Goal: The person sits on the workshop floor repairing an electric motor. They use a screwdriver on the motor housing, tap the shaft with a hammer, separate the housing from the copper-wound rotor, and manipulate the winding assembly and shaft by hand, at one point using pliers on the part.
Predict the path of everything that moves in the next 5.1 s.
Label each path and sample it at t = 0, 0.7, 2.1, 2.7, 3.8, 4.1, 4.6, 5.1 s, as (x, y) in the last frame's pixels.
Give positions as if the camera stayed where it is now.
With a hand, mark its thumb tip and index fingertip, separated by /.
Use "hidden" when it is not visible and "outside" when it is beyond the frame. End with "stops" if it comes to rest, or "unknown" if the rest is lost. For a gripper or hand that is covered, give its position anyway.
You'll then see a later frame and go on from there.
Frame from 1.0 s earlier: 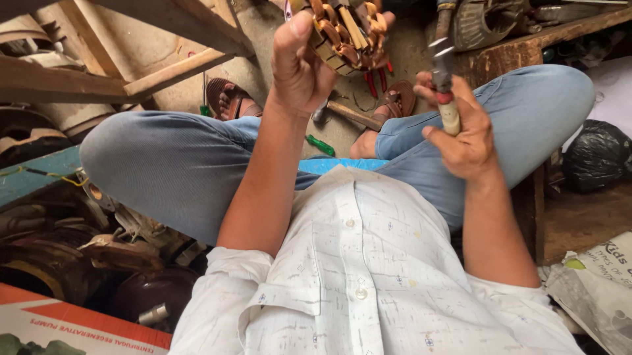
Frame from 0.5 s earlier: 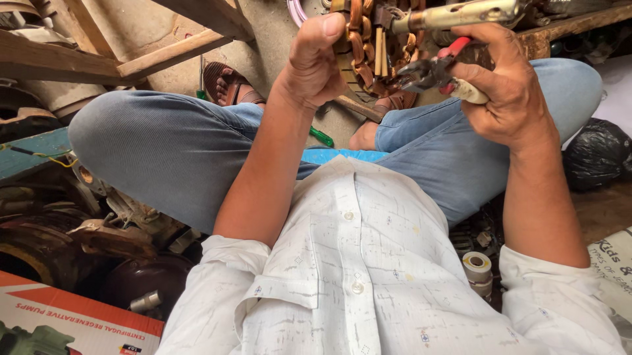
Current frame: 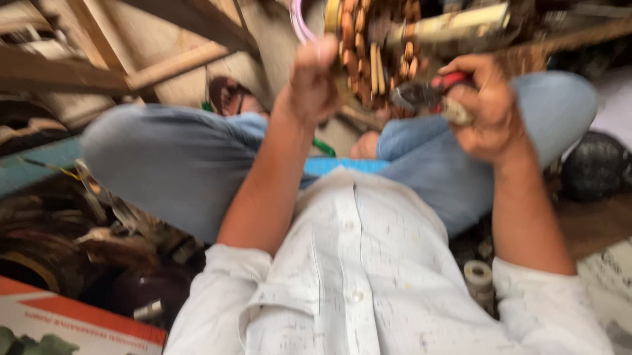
copper-wound motor rotor with shaft: (377, 47) (422, 49) (395, 80) (380, 51) (373, 62) (370, 62) stops
pliers with red and cream handles: (434, 95) (490, 9) hidden hidden hidden hidden hidden hidden
left hand: (329, 44)/(375, 30) (358, 86)/outside (381, 146)/(387, 9) (372, 121)/outside (352, 121)/(381, 1) (346, 113)/(371, 21) (340, 111)/(351, 29) (335, 118)/(357, 36)
right hand: (451, 111)/(450, 105) (455, 61)/(446, 44) (437, 71)/(444, 63) (442, 80)/(444, 70) (431, 98)/(422, 104) (438, 89)/(429, 86) (417, 108)/(421, 99) (415, 116)/(421, 105)

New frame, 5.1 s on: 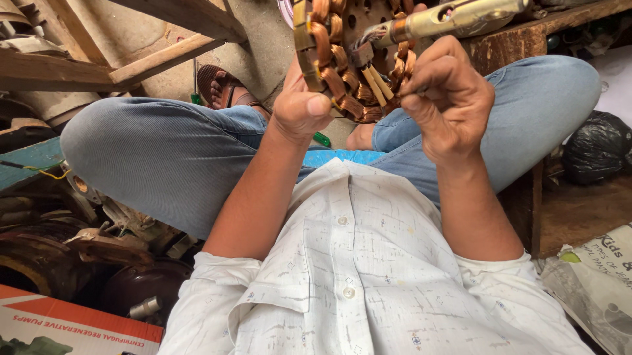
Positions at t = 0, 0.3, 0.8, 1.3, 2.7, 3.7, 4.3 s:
copper-wound motor rotor with shaft: (355, 49) (355, 52) (355, 52) (350, 49) (348, 26) (345, 31) (343, 21)
left hand: (320, 106)/(343, 16) (317, 106)/(343, 21) (318, 105)/(345, 22) (321, 115)/outside (318, 94)/outside (308, 91)/outside (303, 70)/outside
right hand: (404, 101)/(411, 89) (405, 101)/(413, 89) (411, 95)/(417, 84) (407, 111)/(415, 81) (390, 71)/(393, 65) (404, 71)/(412, 76) (438, 58)/(434, 65)

